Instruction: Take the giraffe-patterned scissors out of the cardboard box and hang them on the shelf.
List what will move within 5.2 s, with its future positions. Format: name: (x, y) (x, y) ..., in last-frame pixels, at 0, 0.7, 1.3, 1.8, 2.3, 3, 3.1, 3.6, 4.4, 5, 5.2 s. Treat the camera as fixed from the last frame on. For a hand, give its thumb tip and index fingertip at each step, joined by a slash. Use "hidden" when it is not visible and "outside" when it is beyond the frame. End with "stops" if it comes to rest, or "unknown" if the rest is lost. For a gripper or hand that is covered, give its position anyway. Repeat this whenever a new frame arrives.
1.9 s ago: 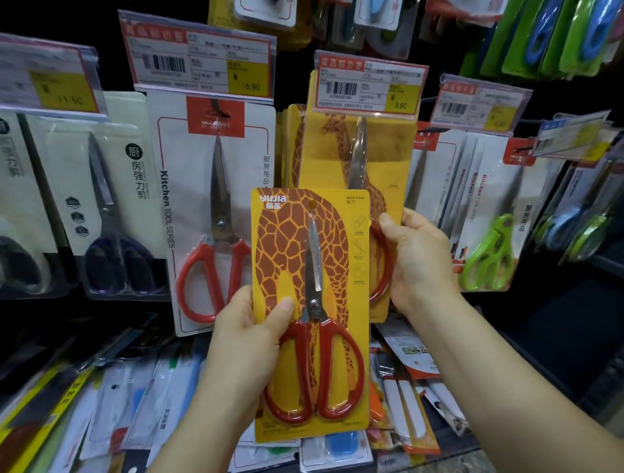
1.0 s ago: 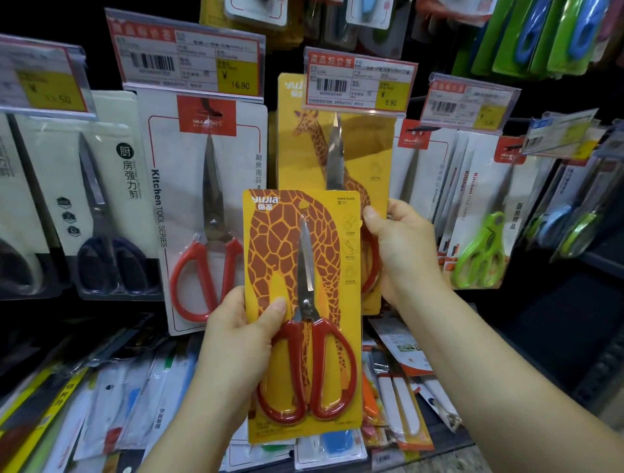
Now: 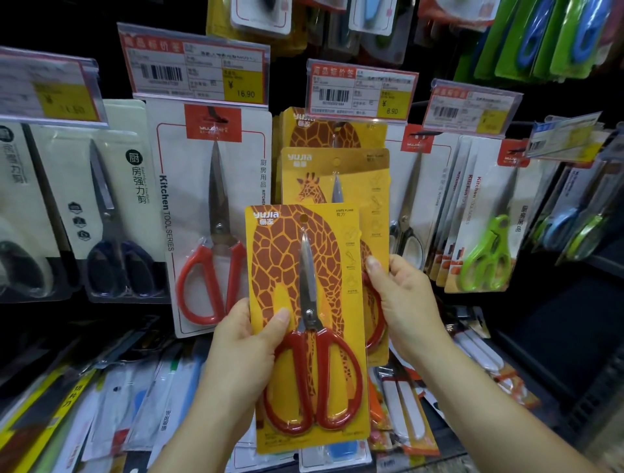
red scissors on yellow giraffe-body card: (308, 326) (307, 314) (317, 324) (309, 317) (315, 327) (315, 324) (314, 321) (301, 315) (288, 316) (297, 301) (299, 301)
red scissors on yellow giraffe-head card: (347, 248) (347, 190) (344, 202) (333, 197) (345, 209) (347, 209) (346, 207) (331, 201) (346, 231) (351, 196) (349, 195)
left hand: (288, 306)/(293, 296) (285, 299)/(291, 289) (296, 309)/(302, 300) (286, 305)/(291, 297) (295, 311)/(301, 303) (296, 311)/(301, 301) (294, 310)/(299, 299) (282, 303)/(286, 296) (268, 298)/(273, 292) (277, 291)/(282, 283) (277, 289)/(282, 282)
right hand: (366, 255)/(355, 264) (370, 209)/(361, 219) (367, 217)/(359, 230) (358, 208)/(350, 222) (368, 225)/(355, 235) (368, 223)/(357, 232) (365, 221)/(354, 232) (358, 211)/(353, 223) (369, 230)/(361, 233) (376, 207)/(366, 211) (372, 206)/(363, 211)

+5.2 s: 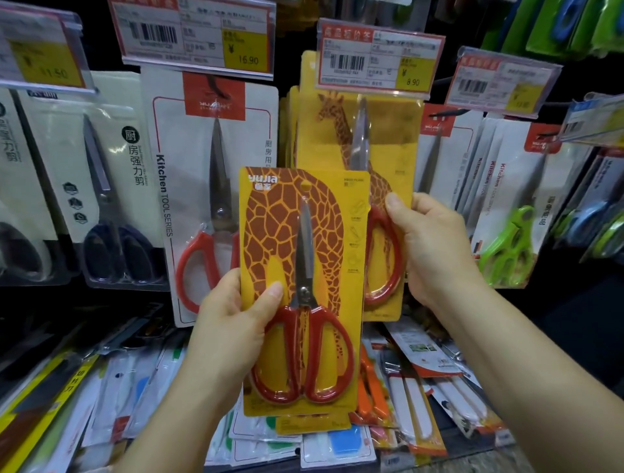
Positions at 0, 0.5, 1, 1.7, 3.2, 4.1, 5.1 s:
red scissors on yellow giraffe-body card: (303, 293) (304, 295) (295, 293) (359, 233) (338, 192) (350, 149) (350, 149)
red scissors on yellow giraffe-head card: (360, 180) (360, 186) (351, 184) (423, 298) (445, 296) (347, 286) (351, 281)
left hand: (280, 279)/(286, 272) (283, 280)/(288, 272) (274, 276)/(280, 266) (329, 219)/(327, 217) (320, 184)/(293, 180) (338, 181)/(344, 166) (364, 185)/(360, 169)
right hand: (385, 192)/(375, 197) (387, 198)/(376, 204) (378, 194)/(371, 198) (452, 288)/(439, 291) (471, 300)/(458, 302) (379, 286)/(367, 281) (376, 280)/(363, 275)

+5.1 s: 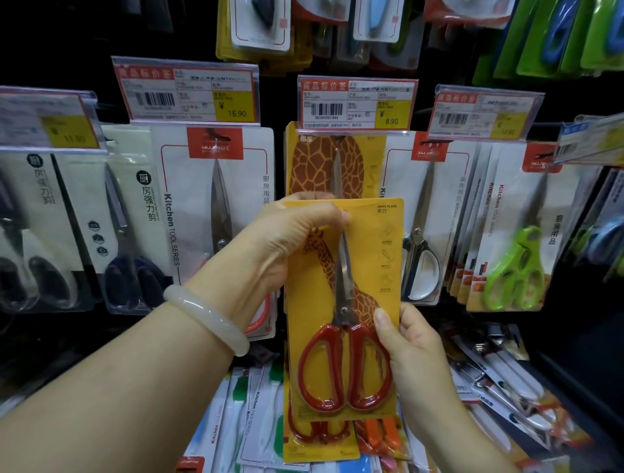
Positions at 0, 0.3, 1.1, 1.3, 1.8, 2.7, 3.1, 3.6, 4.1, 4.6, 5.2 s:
red scissors on yellow giraffe-head card: (344, 308) (344, 309) (351, 306) (348, 313) (345, 312) (351, 304) (349, 232) (343, 233) (345, 239) (331, 217) (331, 217)
left hand: (353, 215)/(349, 200) (344, 224)/(341, 198) (334, 211)/(342, 204) (337, 223)/(352, 201) (357, 224)/(353, 205) (345, 225)/(334, 200) (311, 171)/(316, 187) (289, 172)/(298, 196) (295, 179)/(303, 199) (372, 354)/(339, 337) outside
right hand: (372, 306)/(357, 301) (375, 308)/(360, 307) (381, 310)/(365, 304) (376, 316)/(361, 309) (373, 317)/(358, 312) (379, 306)/(363, 302) (380, 236)/(367, 238) (372, 229)/(360, 230) (371, 229)/(358, 235) (390, 359)/(395, 345) outside

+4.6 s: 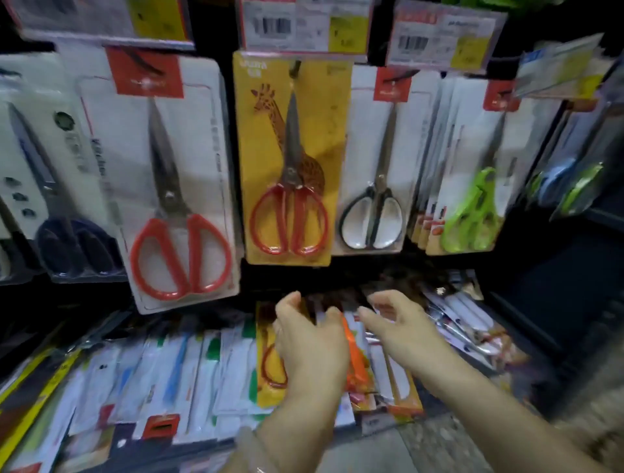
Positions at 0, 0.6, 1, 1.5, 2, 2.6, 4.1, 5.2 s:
red scissors on yellow giraffe-body card: hidden outside outside outside outside (590, 442) (259, 257) (310, 164)
red scissors on yellow giraffe-head card: hidden outside outside outside outside outside (368, 252) (421, 283)
left hand: (338, 301)/(306, 288) outside outside outside outside (559, 444)/(569, 430) (226, 252)/(240, 261) (273, 164)/(288, 177)
right hand: (356, 305)/(362, 292) outside outside outside outside outside (394, 237)/(379, 226) (446, 271)/(426, 257)

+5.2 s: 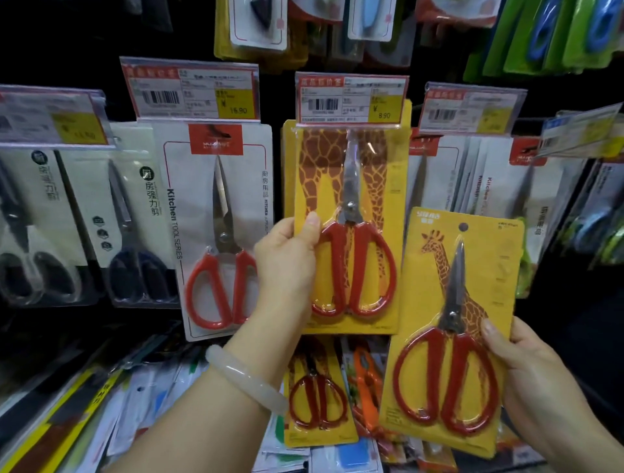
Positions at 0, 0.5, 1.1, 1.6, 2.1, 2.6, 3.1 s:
red scissors on yellow giraffe-body card: (349, 215) (345, 216) (332, 223) (312, 207) hidden hidden hidden
red scissors on yellow giraffe-head card: (452, 330) (447, 329) (450, 328) (371, 268) (335, 221) (340, 226) (336, 217)
left hand: (315, 213)/(329, 226) (310, 213)/(323, 227) (301, 216)/(306, 232) (330, 256)/(335, 270) (301, 216)/(311, 229) (302, 219)/(309, 230) (294, 239)/(279, 231)
right hand: (478, 318)/(456, 302) (471, 322)/(451, 304) (472, 322)/(452, 306) (391, 261)/(381, 251) (359, 212)/(347, 205) (364, 218)/(352, 209) (358, 223)/(376, 215)

